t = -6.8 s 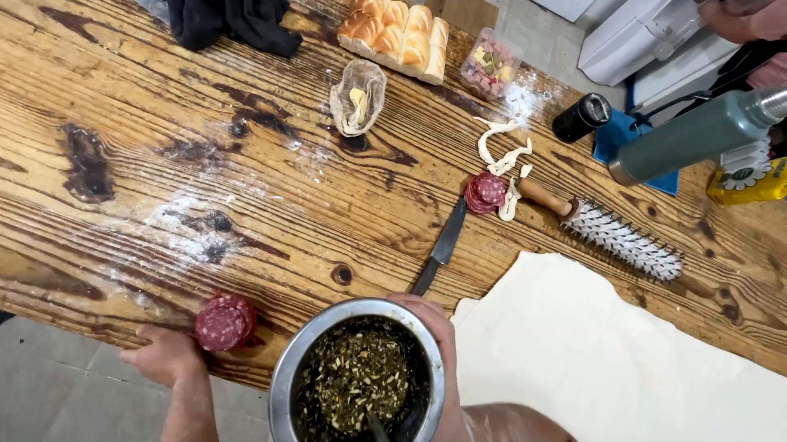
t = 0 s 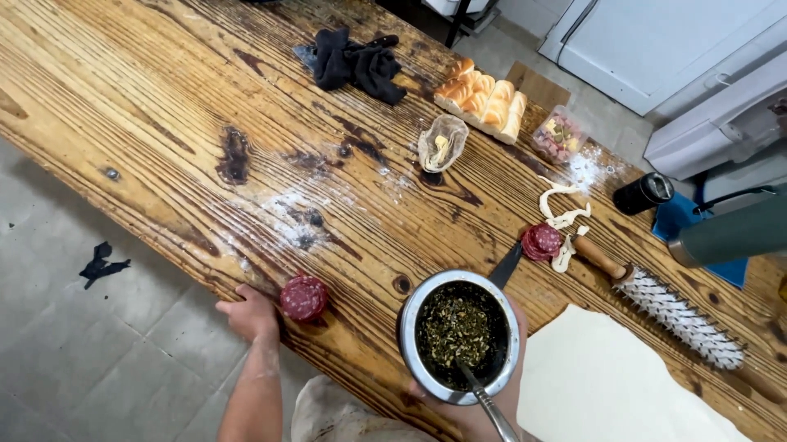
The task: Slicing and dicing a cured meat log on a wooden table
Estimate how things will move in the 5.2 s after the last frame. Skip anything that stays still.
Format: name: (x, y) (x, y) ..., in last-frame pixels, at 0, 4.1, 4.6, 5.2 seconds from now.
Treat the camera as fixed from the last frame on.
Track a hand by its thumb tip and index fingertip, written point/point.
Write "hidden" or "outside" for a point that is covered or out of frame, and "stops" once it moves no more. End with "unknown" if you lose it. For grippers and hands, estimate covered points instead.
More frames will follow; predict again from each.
mate cup with metal straw: (459, 338) (408, 310) (478, 346) (508, 418)
left hand: (236, 288)/(226, 302) (234, 289)/(218, 301) (231, 291)/(221, 307) (238, 303)/(236, 317)
right hand: (417, 378)/(504, 297) outside/(448, 351) (445, 373)/(508, 325) (473, 439)/(542, 402)

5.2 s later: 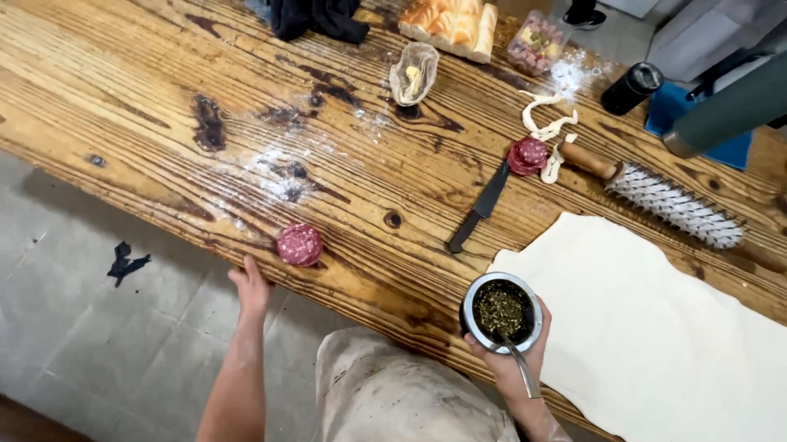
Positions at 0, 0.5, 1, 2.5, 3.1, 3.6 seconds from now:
mate cup with metal straw: (500, 313) (488, 295) (443, 263) (439, 277) stops
right hand: (469, 336)/(532, 295) (455, 317)/(513, 280) (406, 286)/(476, 250) (411, 287)/(465, 284) (409, 283)/(465, 283) (408, 282)/(470, 286)

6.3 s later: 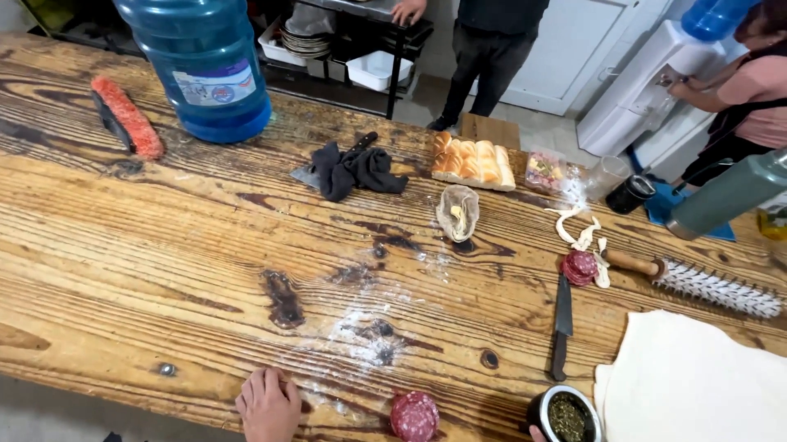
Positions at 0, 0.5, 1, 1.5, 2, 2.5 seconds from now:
mate cup with metal straw: hidden (510, 378) (489, 383) (445, 393) (444, 397) (434, 396)

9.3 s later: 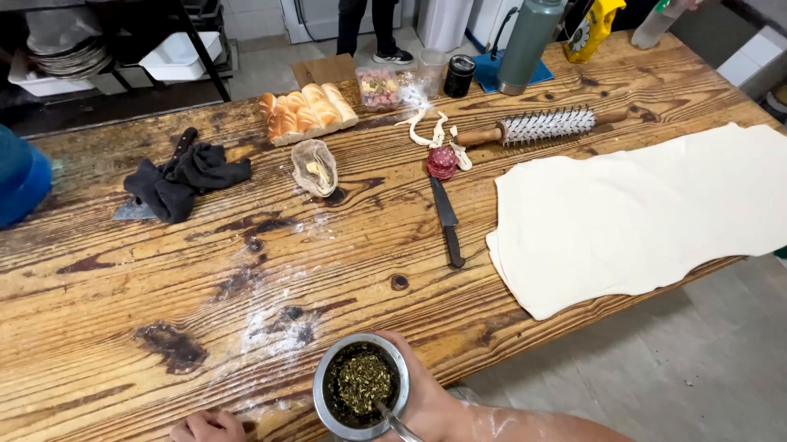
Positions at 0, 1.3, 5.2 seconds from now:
right hand: (370, 439)/(366, 338) outside/(359, 350) unknown

